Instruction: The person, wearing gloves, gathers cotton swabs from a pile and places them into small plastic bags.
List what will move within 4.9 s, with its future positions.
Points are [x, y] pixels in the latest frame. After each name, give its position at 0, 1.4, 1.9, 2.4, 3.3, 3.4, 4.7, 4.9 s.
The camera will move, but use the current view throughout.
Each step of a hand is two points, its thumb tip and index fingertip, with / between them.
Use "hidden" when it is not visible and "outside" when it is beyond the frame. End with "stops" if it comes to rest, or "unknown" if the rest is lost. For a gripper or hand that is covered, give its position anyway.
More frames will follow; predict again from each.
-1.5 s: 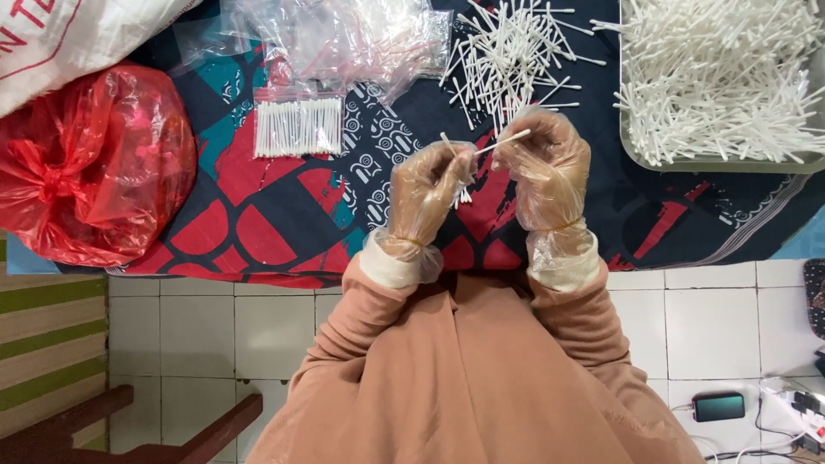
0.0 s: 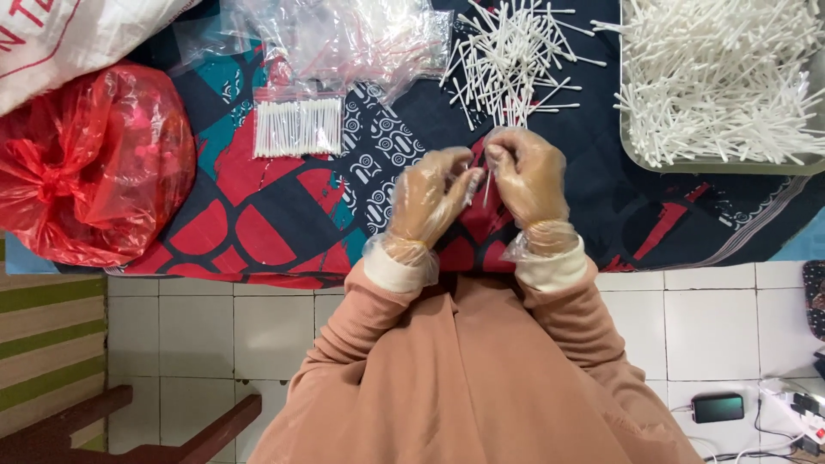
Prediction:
white cotton swab: hidden [518, 143] [501, 152] [486, 186] hidden hidden hidden hidden
white cotton swab: hidden hidden hidden hidden [505, 178] [506, 177] [474, 185] hidden
left hand: [477, 174]/[472, 159] [521, 133]/[519, 105] [487, 163]/[485, 161] [459, 188]/[451, 191] [463, 179]/[459, 184] [469, 179]/[467, 183] [472, 173]/[463, 174] [489, 144]/[479, 142]
right hand: [489, 150]/[485, 150] [530, 141]/[527, 143] [521, 138]/[531, 132] [487, 158]/[486, 157] [504, 157]/[506, 155] [503, 161]/[509, 151] [485, 168]/[478, 152] [519, 140]/[514, 129]

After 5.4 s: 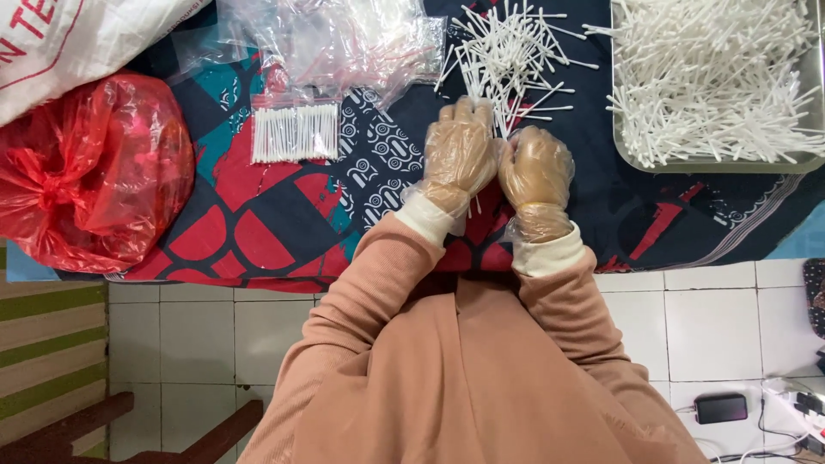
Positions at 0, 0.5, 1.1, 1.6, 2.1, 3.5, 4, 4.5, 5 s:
white cotton swab: hidden hidden [519, 139] [494, 162] [473, 193] hidden hidden hidden hidden
white cotton swab: hidden hidden [467, 124] [467, 124] [467, 124] [472, 178] hidden hidden hidden
white cotton swab: hidden hidden hidden hidden hidden hidden hidden [524, 125] [487, 165]
left hand: [499, 148]/[485, 109] [495, 135]/[492, 108] [510, 141]/[513, 136] [486, 190]/[491, 183] [458, 138]/[453, 104] [470, 159]/[451, 161] [502, 145]/[501, 128] [504, 126]/[502, 130] [482, 149]/[481, 150]
right hand: [506, 146]/[518, 152] [528, 136]/[531, 138] [541, 137]/[547, 134] [487, 153]/[495, 135] [493, 159]/[490, 135] [467, 167]/[465, 160] [522, 138]/[532, 133] [529, 134]/[532, 140] [489, 175]/[494, 174]

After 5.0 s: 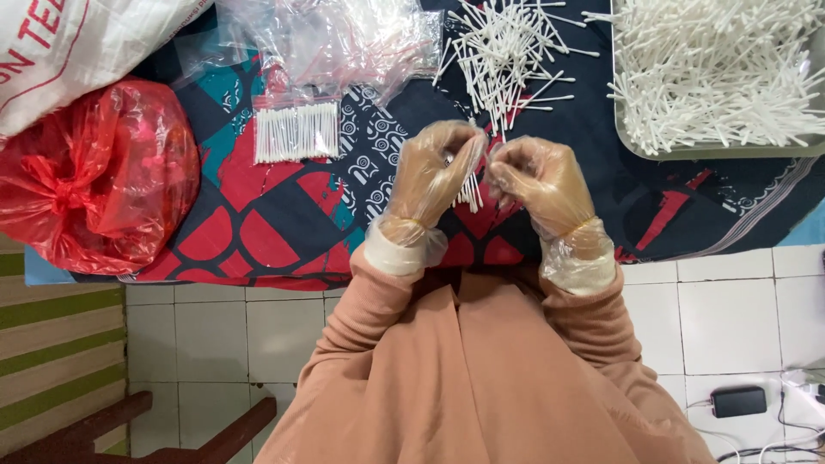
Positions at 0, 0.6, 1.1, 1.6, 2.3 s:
white cotton swab: [486, 157] [472, 183] hidden hidden hidden
white cotton swab: hidden hidden hidden [506, 121] [490, 144]
left hand: [481, 141]/[480, 142] [457, 159]/[442, 169] [499, 114]/[489, 98] [498, 135]/[489, 107] [472, 137]/[471, 129]
right hand: [489, 168]/[494, 167] [497, 142]/[513, 136] [504, 118]/[519, 126] [516, 134]/[528, 146] [500, 174]/[506, 137]

